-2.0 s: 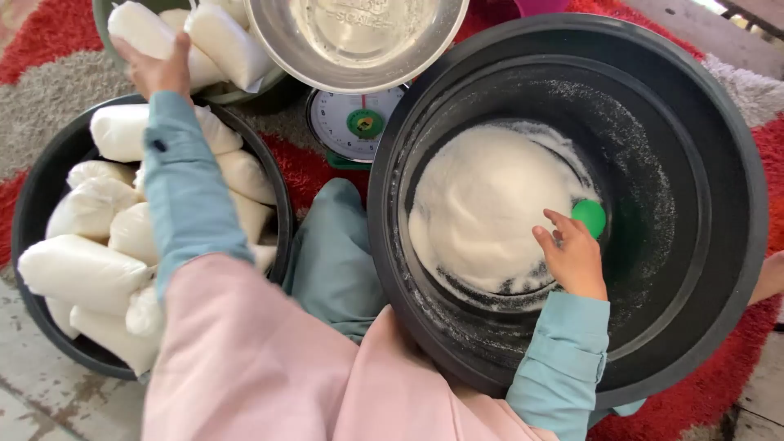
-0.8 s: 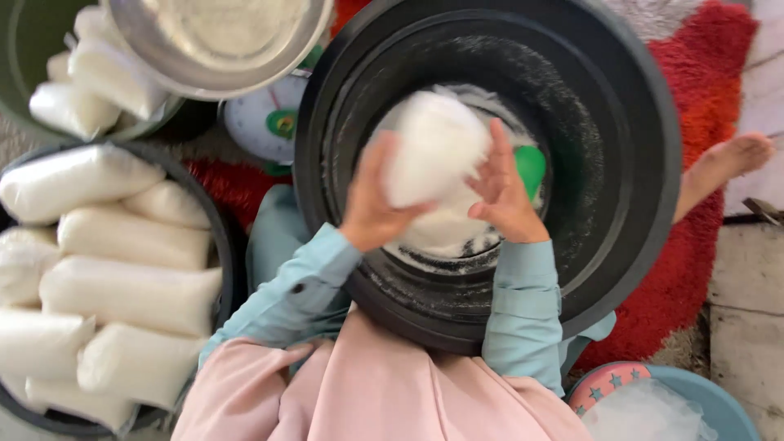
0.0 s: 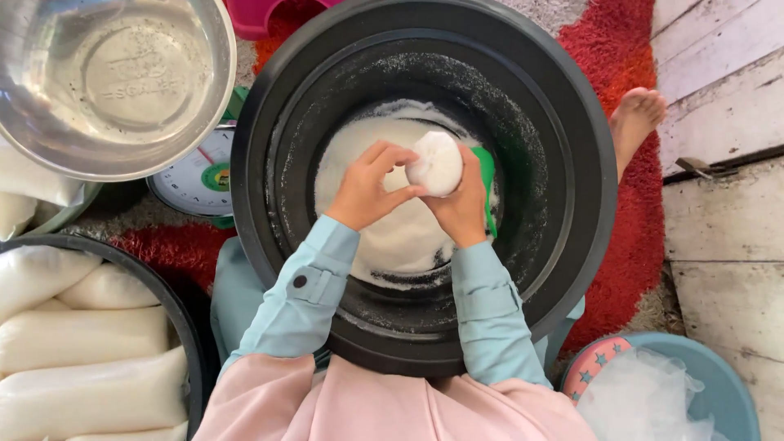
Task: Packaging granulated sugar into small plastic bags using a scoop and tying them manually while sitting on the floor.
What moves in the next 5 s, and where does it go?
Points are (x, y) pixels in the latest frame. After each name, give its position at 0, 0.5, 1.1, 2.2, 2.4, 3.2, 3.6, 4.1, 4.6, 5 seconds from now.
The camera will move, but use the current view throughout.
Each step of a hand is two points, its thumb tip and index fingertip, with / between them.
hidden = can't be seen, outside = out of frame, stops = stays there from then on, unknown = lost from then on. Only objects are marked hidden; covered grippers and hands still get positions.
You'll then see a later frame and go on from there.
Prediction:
clear plastic bag of sugar: (435, 164) (433, 173) (426, 173) (432, 174) (434, 174) (432, 174) (434, 174) (439, 172) (431, 181) (428, 184)
left hand: (426, 190)/(416, 158) (414, 171)/(421, 170) (408, 165)/(411, 165) (414, 179)/(413, 177) (415, 176)/(416, 174) (417, 171)/(416, 170) (415, 169)/(415, 171) (422, 178)/(434, 162) (408, 193)/(413, 185) (402, 194)/(407, 185)
right hand: (411, 190)/(452, 144) (412, 191)/(449, 152) (404, 196)/(440, 155) (415, 193)/(446, 155) (406, 199)/(447, 157) (407, 196)/(447, 155) (407, 194)/(447, 155) (412, 194)/(453, 155) (420, 197)/(440, 163) (419, 201)/(439, 163)

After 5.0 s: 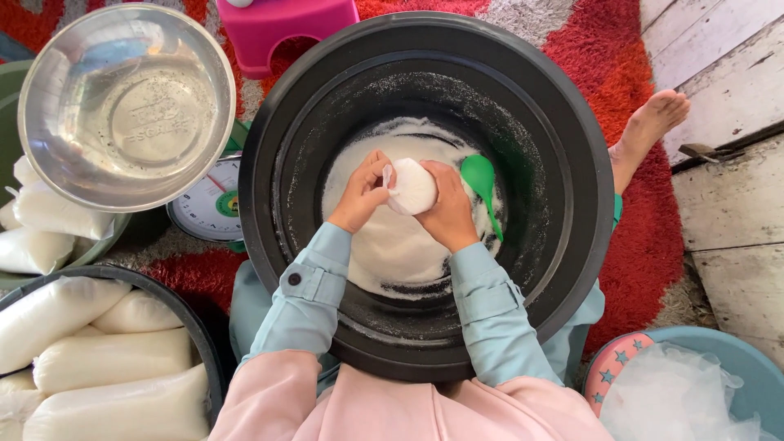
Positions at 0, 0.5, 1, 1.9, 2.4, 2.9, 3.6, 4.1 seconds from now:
clear plastic bag of sugar: (412, 187) (420, 178) (416, 181) (410, 184) (409, 199) (411, 210) stops
left hand: (387, 198)/(391, 189) (394, 179)/(405, 173) (397, 169)/(400, 173) (400, 178)/(397, 177) (411, 187)/(402, 187) (411, 197)/(405, 198) stops
right hand: (407, 205)/(421, 167) (410, 198)/(432, 161) (399, 207)/(426, 166) (396, 210)/(421, 167) (398, 224)/(413, 171) (418, 210)/(412, 193) stops

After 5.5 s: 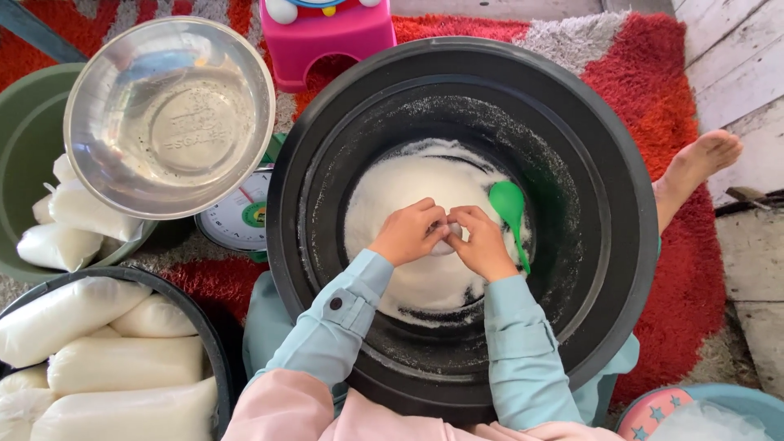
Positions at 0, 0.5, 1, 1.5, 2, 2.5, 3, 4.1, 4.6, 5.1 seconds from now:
left hand: (443, 232)/(439, 228) (444, 232)/(439, 230) (444, 233)/(439, 230) (443, 233)/(438, 230) (442, 233)/(439, 230) (440, 236)/(436, 233) (430, 217)/(427, 224) (433, 222)/(434, 219) (441, 227)/(439, 222) (440, 215)/(440, 217)
right hand: (447, 239)/(444, 225) (448, 238)/(445, 227) (449, 238)/(445, 228) (448, 239)/(444, 227) (452, 239)/(445, 228) (449, 240)/(449, 232) (455, 236)/(453, 228) (463, 226)/(463, 221) (465, 223)/(463, 214) (481, 207)/(481, 203)

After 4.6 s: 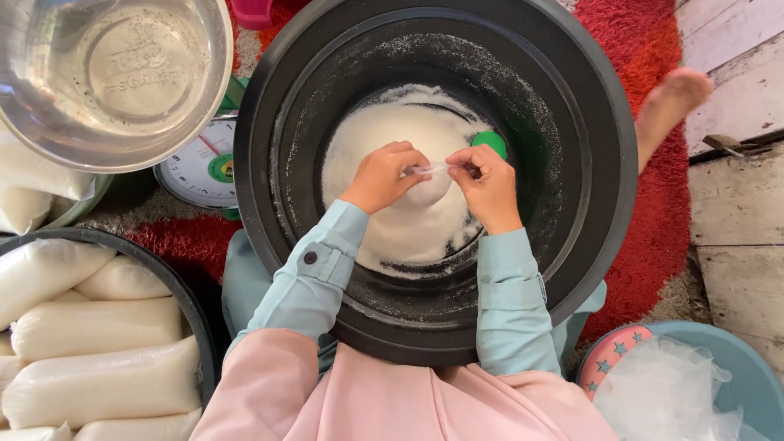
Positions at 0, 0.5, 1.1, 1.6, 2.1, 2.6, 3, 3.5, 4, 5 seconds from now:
left hand: (426, 176)/(424, 170) (425, 162)/(425, 165) (427, 163)/(425, 166) (425, 163)/(423, 166) (427, 164)/(424, 167) (426, 166)/(422, 169) (426, 166)/(422, 169) (428, 165)/(424, 168) (429, 164)/(425, 167) (414, 163)/(414, 164)
right hand: (451, 171)/(449, 161) (469, 153)/(469, 148) (447, 164)/(456, 149) (457, 158)/(459, 151) (456, 159)/(455, 154) (464, 156)/(463, 150) (454, 161)/(452, 154) (436, 169)/(438, 162) (432, 174)/(445, 154) (456, 173)/(464, 173)

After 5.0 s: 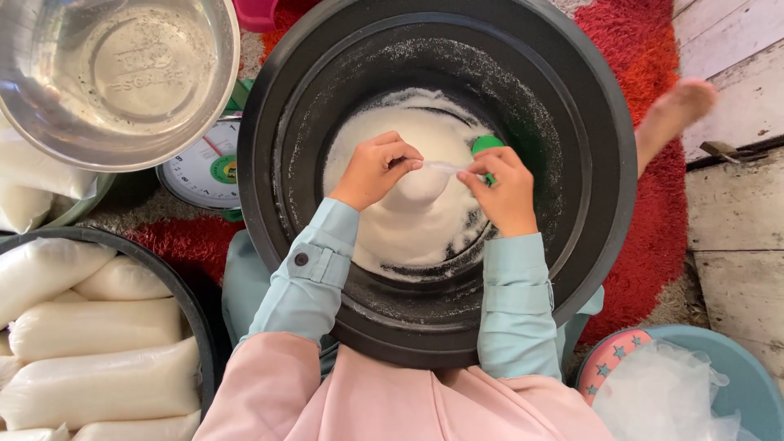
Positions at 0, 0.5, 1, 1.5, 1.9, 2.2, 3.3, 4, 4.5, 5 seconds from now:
clear plastic bag of sugar: (423, 181) (425, 181) (425, 181) (425, 181) (422, 182) (417, 182) (409, 148) (401, 134) (399, 135) (408, 140)
left hand: (418, 162)/(419, 163) (421, 161)/(422, 163) (423, 162)/(423, 164) (423, 162)/(423, 164) (423, 163)/(423, 165) (424, 164)/(421, 166) (356, 109)/(377, 130) (325, 120)/(343, 131) (325, 119)/(344, 131) (340, 121)/(355, 134)
right hand: (460, 173)/(468, 173) (463, 174)/(466, 170) (462, 172)/(462, 169) (452, 170)/(452, 167) (436, 174)/(442, 164) (428, 182)/(428, 167) (432, 162)/(456, 132) (442, 156)/(498, 118) (415, 168)/(450, 121) (435, 153)/(459, 111)

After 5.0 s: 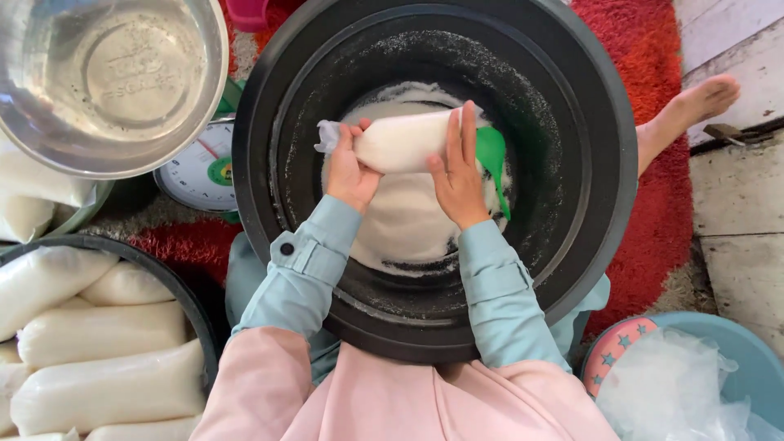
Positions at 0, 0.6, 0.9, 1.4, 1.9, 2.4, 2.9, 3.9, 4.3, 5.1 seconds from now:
clear plastic bag of sugar: (404, 142) (430, 132) (484, 136) (486, 137) (487, 138) (489, 137) (491, 137) (496, 135) stops
left hand: (338, 126)/(353, 138) (355, 128)/(369, 138) (418, 139)/(424, 134) (409, 133)/(411, 127) stops
right hand: (431, 154)/(453, 112) (462, 152)/(438, 139) (527, 135)/(501, 126) unknown

